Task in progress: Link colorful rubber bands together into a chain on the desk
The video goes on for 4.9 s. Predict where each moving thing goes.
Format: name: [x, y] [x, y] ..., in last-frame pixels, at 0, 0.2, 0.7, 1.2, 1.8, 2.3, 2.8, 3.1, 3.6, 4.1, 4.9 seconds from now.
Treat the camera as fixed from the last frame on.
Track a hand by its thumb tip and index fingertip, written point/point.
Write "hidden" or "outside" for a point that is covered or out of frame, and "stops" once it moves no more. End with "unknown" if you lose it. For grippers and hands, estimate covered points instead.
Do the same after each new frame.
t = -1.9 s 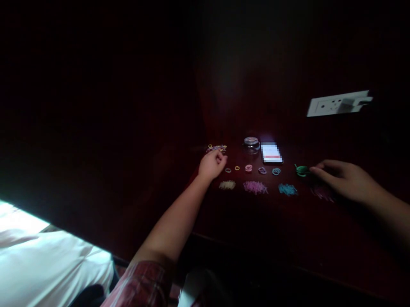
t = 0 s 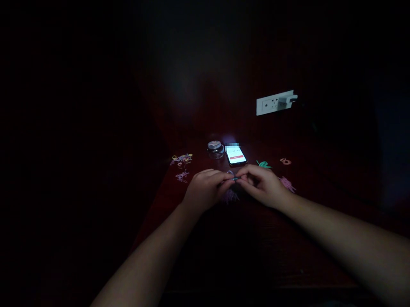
left hand: [234, 183]/[235, 179] [234, 183]/[234, 179] [229, 181]/[230, 178] [230, 181]/[231, 180] [231, 182]/[230, 184] [231, 182]/[232, 182] [232, 182]/[232, 181] [231, 183]/[232, 182] [231, 183]/[232, 181] [232, 183]/[232, 184] [233, 186]/[233, 189]

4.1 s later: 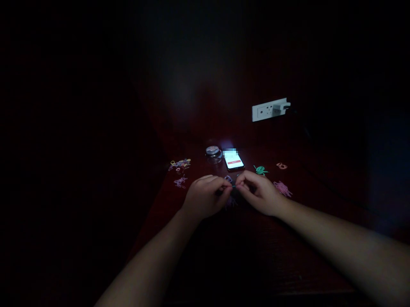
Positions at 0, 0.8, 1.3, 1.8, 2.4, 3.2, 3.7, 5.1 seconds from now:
teal rubber band: [234, 187] [235, 186] [234, 188] [233, 188] [235, 182] [254, 190] hidden hidden
left hand: [230, 189]/[230, 189] [231, 192]/[231, 195] [231, 190]/[231, 188] [227, 190]/[226, 191] [227, 189]/[226, 191] [226, 190]/[225, 191] [209, 179]/[208, 180] [177, 183]/[180, 182]
right hand: [237, 188]/[237, 189] [238, 182]/[239, 186] [236, 186]/[238, 191] [238, 186]/[239, 190] [243, 179]/[244, 182] [259, 188]/[258, 191] [256, 189]/[256, 192] [246, 192]/[249, 193]

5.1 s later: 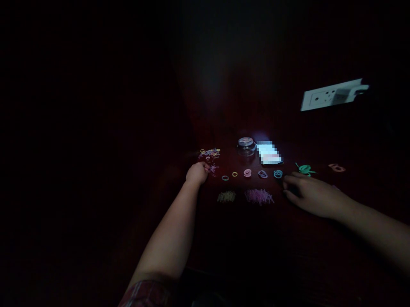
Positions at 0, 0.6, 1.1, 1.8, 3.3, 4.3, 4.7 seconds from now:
left hand: [207, 171]/[209, 170] [208, 172]/[208, 173] [208, 172]/[208, 171] [208, 163]/[207, 166] [271, 183]/[270, 185] stops
right hand: [285, 191]/[287, 192] [286, 181]/[288, 188] [287, 181]/[289, 187] [286, 180]/[288, 186] [283, 190]/[280, 188] stops

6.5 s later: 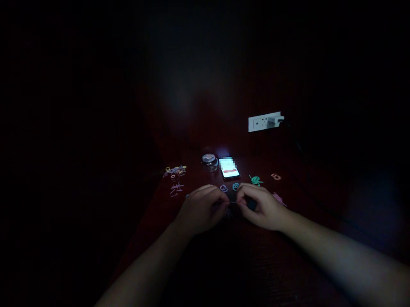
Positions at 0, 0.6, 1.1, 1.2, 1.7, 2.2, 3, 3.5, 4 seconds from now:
purple rubber band: [233, 202] [232, 202] [233, 202] [232, 202] [232, 201] [213, 205] hidden hidden hidden
left hand: [226, 204]/[226, 204] [226, 203]/[225, 204] [226, 203]/[226, 204] [226, 204]/[226, 204] [226, 204]/[226, 204] [213, 205]/[214, 205] [198, 204]/[202, 202] [206, 211]/[212, 206] [168, 194]/[172, 192]
right hand: [241, 206]/[242, 207] [240, 205]/[239, 205] [240, 205]/[239, 206] [240, 205]/[239, 206] [238, 204]/[237, 203] [237, 203]/[236, 203] [250, 192]/[241, 196] [247, 203]/[240, 212] [243, 207]/[240, 213]

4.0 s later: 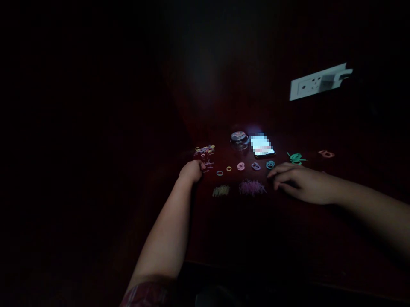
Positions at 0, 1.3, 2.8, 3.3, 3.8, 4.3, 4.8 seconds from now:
pinkish-purple rubber band: hidden hidden hidden [211, 162] [256, 168] [266, 174] [266, 177]
left hand: [200, 171]/[203, 169] [205, 165]/[206, 166] [210, 165]/[211, 165] [210, 161]/[210, 163] [251, 168]/[252, 168] [261, 176]/[262, 176] [261, 178]/[261, 179]
right hand: [279, 185]/[275, 190] [277, 186]/[277, 187] [275, 180]/[276, 182] [275, 180]/[275, 182] [270, 178]/[271, 176] [272, 175]/[271, 179] [271, 177]/[271, 180]

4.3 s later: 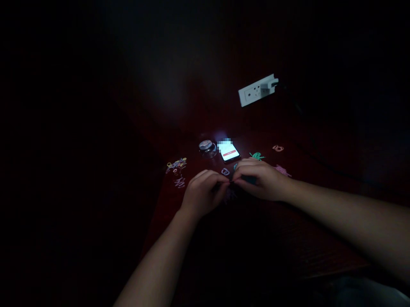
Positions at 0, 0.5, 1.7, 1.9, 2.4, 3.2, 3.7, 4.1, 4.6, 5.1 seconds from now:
pinkish-purple rubber band: [231, 182] [232, 184] [233, 183] [233, 183] [233, 184] [232, 186] [232, 185] [231, 195] [221, 182] [233, 188]
left hand: [227, 184]/[228, 184] [227, 186]/[228, 187] [230, 186]/[230, 186] [230, 187]/[229, 186] [233, 187]/[231, 186] [230, 189]/[229, 189] [227, 189]/[225, 190] [226, 195]/[225, 196] [216, 185]/[216, 189] [227, 191]/[228, 192]
right hand: [236, 181]/[236, 185] [236, 183]/[236, 186] [236, 181]/[237, 184] [238, 181]/[239, 183] [236, 183]/[238, 186] [237, 184]/[237, 187] [237, 183]/[238, 186] [236, 199]/[237, 201] [239, 196]/[240, 199] [238, 187]/[239, 190]

